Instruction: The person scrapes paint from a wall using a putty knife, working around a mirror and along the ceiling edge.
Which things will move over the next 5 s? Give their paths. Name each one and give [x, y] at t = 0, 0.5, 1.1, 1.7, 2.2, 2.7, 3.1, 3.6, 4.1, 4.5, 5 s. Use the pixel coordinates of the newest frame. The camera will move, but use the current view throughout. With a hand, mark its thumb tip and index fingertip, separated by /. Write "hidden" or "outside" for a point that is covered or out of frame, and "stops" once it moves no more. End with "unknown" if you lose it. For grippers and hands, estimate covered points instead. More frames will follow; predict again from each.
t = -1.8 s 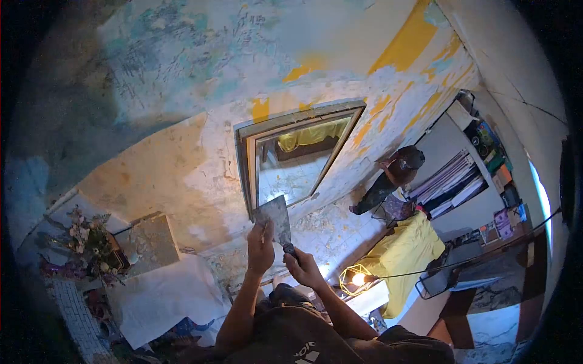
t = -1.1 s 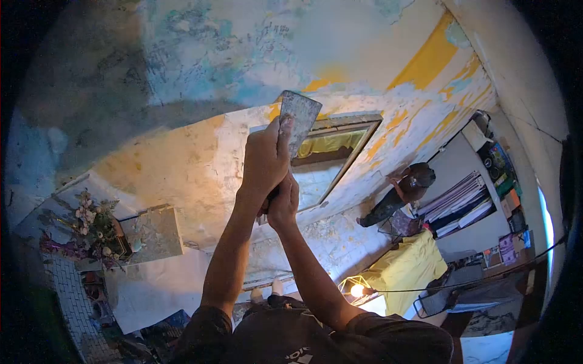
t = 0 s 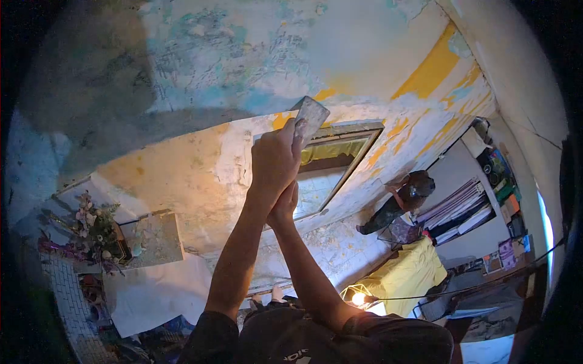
metal putty knife with black handle: [300, 139] [298, 142] [311, 169] [326, 160] [313, 128] [311, 122] [323, 111] [314, 113] [307, 123] [311, 109] [310, 109]
left hand: [300, 132]/[292, 129] [299, 133]/[290, 133] [313, 143]/[305, 152] [339, 160]/[327, 153] [316, 129]/[306, 133] [315, 124]/[305, 123] [324, 113]/[310, 115] [315, 111]/[305, 116] [310, 124]/[300, 129] [312, 110]/[296, 116] [310, 118]/[294, 123]
right hand: [291, 177]/[268, 171] [287, 180]/[274, 172] [310, 189]/[291, 201] [322, 191]/[326, 170] [307, 172]/[312, 148] [291, 173]/[296, 157] [296, 164]/[309, 143] [289, 167]/[293, 154] [280, 183]/[298, 152] [269, 172]/[282, 150] [269, 169]/[283, 151]

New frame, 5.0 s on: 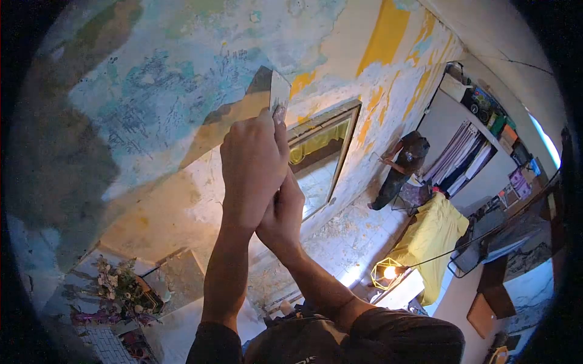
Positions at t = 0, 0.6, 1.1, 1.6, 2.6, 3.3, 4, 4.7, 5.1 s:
metal putty knife with black handle: [279, 114] [288, 112] [279, 113] [289, 103] [285, 103] [302, 93] [298, 117] [300, 110] [307, 110]
left hand: [280, 122]/[268, 132] [286, 119]/[271, 126] [286, 120]/[270, 134] [290, 111]/[275, 122] [290, 110]/[275, 119] [307, 97]/[288, 113] [299, 112]/[285, 129] [303, 102]/[284, 117] [308, 105]/[291, 115]
right hand: [259, 181]/[267, 160] [268, 181]/[269, 168] [277, 185]/[273, 168] [273, 175]/[273, 159] [274, 175]/[277, 154] [289, 165]/[291, 145] [292, 180]/[292, 149] [291, 160]/[281, 142] [296, 162]/[285, 142]

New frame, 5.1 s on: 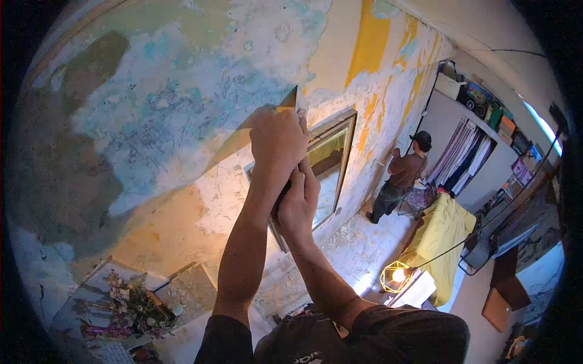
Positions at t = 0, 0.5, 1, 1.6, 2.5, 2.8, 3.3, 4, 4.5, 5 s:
metal putty knife with black handle: [300, 123] [287, 128] [297, 125] [295, 122] [185, 91] [167, 68] [178, 102] [141, 51] [149, 59] [150, 58]
left hand: [300, 118]/[287, 129] [293, 126]/[277, 140] [299, 122]/[286, 130] [299, 118]/[283, 129] [180, 93]/[183, 126] [158, 113]/[167, 145] [147, 154]/[158, 184] [153, 149]/[159, 181] [153, 156]/[158, 187] [169, 160]/[173, 193]
right hand: [293, 169]/[283, 153] [288, 180]/[275, 167] [295, 165]/[283, 151] [294, 170]/[282, 154] [213, 160]/[202, 100] [188, 129]/[181, 66] [211, 167]/[191, 102] [161, 118]/[152, 54] [177, 120]/[161, 56] [173, 118]/[166, 53]

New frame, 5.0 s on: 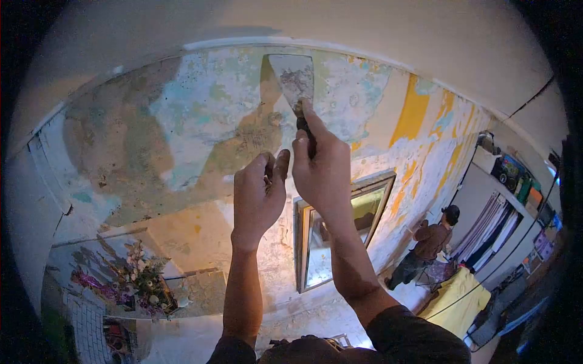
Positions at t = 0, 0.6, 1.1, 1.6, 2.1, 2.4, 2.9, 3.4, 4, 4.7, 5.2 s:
metal putty knife with black handle: [298, 98] [305, 109] [311, 75] [298, 51] [286, 61] [289, 57] [291, 54] [323, 56] [297, 50] [347, 165] [313, 219]
left hand: [285, 155]/[274, 177] [277, 149]/[282, 170] [303, 63]/[315, 84] [323, 50]/[316, 49] [292, 44]/[328, 60] [295, 40]/[333, 52] [300, 46]/[330, 48] [351, 47]/[358, 56] [331, 54]/[335, 55] [367, 172]/[361, 164] [321, 232]/[320, 235]
right hand: [302, 133]/[305, 99] [312, 135]/[310, 114] [317, 122]/[303, 93] [306, 79]/[312, 71] [285, 74]/[303, 76] [292, 68]/[304, 70] [284, 66]/[304, 69] [351, 69]/[350, 73] [311, 55]/[325, 62] [366, 212]/[362, 186] [328, 245]/[327, 240]

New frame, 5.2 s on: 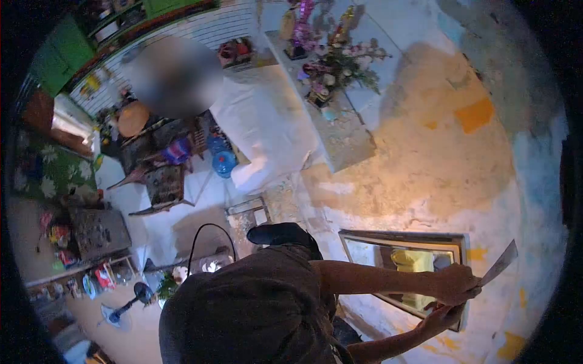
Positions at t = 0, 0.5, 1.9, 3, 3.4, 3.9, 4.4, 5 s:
metal putty knife with black handle: [483, 280] [479, 260] [493, 280] [499, 288] [501, 291] [502, 299] [487, 279] [479, 268]
left hand: [474, 293]/[465, 289] [471, 271]/[461, 269] [483, 278]/[478, 275] unknown
right hand: [455, 300]/[454, 294] [449, 253]/[450, 246] [471, 289]/[475, 282] unknown

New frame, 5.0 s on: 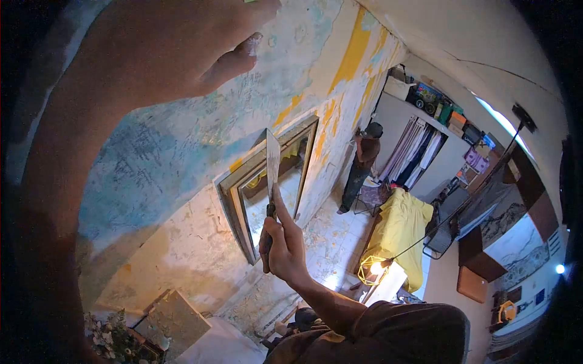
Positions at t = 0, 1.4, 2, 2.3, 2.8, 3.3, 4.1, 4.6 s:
metal putty knife with black handle: [271, 193] [269, 192] [264, 200] [279, 182] [300, 143] [290, 161] [315, 141] [324, 123]
left hand: [230, 49]/[218, 20] [229, 58]/[222, 29] [230, 47]/[247, 10] [229, 48]/[249, 10] [231, 45]/[251, 10] [232, 48]/[249, 11] [225, 49]/[241, 12] [228, 46]/[242, 10]
right hand: [272, 220]/[279, 185] [266, 215]/[271, 185] [267, 219]/[270, 187] [278, 202]/[280, 174] [291, 171]/[295, 145] [286, 182]/[291, 154] [312, 157]/[315, 139] [320, 142]/[324, 127]

